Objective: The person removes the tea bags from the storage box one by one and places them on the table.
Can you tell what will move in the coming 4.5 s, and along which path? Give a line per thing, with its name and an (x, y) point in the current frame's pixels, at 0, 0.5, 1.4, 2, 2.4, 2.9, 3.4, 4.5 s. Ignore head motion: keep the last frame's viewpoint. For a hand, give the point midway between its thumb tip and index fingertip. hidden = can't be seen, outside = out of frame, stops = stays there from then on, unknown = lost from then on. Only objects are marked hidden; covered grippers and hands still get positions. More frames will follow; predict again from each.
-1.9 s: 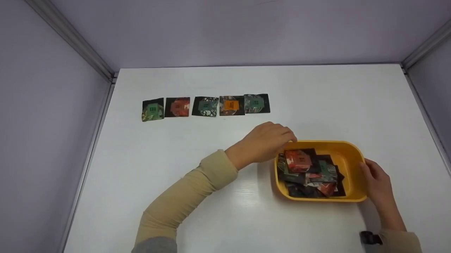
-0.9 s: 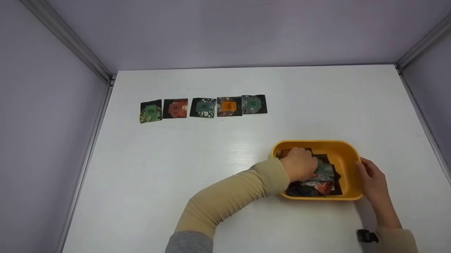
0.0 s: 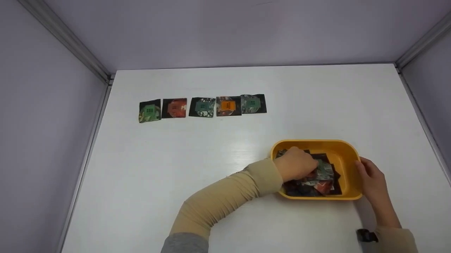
dark red and black tea bag: (297, 156) (311, 154) (270, 122) (256, 126) stops
left hand: (307, 170) (311, 156) (270, 122) (260, 129) (260, 131) (276, 129) (297, 143) (297, 171)

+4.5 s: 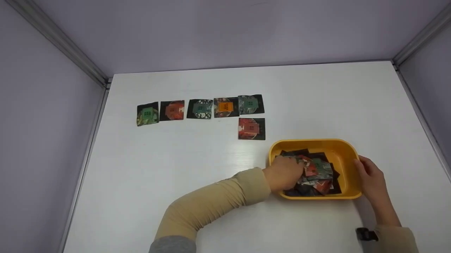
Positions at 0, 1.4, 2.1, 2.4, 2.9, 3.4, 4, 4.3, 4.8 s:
green and black tea bag: (289, 163) (237, 125) (224, 125) stops
left hand: (296, 171) (242, 128) (229, 126) (230, 128) (242, 129) (290, 132) (316, 164) (303, 171) (301, 176)

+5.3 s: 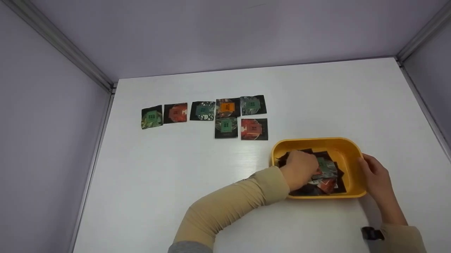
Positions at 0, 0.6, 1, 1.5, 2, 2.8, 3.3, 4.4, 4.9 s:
beige and black tea bag: (290, 161) (284, 151) (280, 144) (236, 139) (209, 130) (205, 132) stops
left hand: (304, 172) (305, 149) (279, 143) (236, 138) (213, 131) (210, 137) (213, 137) (287, 158) (309, 164)

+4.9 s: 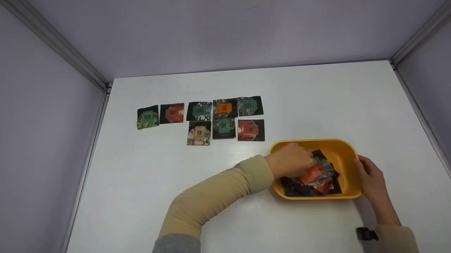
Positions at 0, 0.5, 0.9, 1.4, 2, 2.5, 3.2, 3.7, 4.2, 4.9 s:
bright red and black tea bag: (310, 173) (313, 174) (311, 169) (297, 162) (275, 151) (245, 145) (195, 129) (177, 128) (176, 133) (174, 133)
left hand: (306, 166) (312, 176) (314, 169) (314, 155) (280, 150) (241, 145) (195, 132) (178, 131) (181, 139) (204, 133)

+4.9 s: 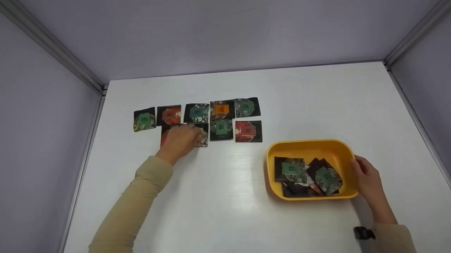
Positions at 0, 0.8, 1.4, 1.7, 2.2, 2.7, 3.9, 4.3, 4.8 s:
grey-green and black tea bag: (326, 179) (326, 179) (326, 179) (332, 182) (329, 181) hidden (235, 168) (194, 155) (157, 137)
left hand: (201, 134) (291, 145) (319, 168) (324, 181) (323, 181) (323, 179) (233, 167) (193, 156) (157, 139)

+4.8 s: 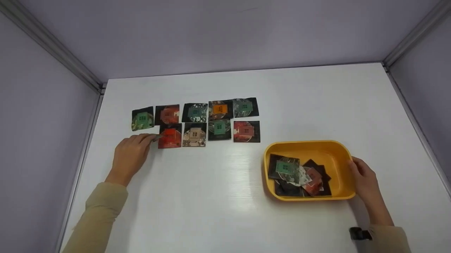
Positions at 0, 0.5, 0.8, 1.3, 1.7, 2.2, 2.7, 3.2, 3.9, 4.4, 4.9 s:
grey-green and black tea bag: (154, 137) (144, 139) stops
green and black tea bag: (284, 168) (284, 168) (284, 168) (284, 168) (284, 168) (284, 168) (284, 168) (284, 168) (285, 168) (291, 169) (296, 168)
left hand: (154, 138) (147, 140) (149, 143) (169, 139) (205, 143) (253, 145) (292, 152) (301, 166) (291, 174) (295, 172) (298, 165)

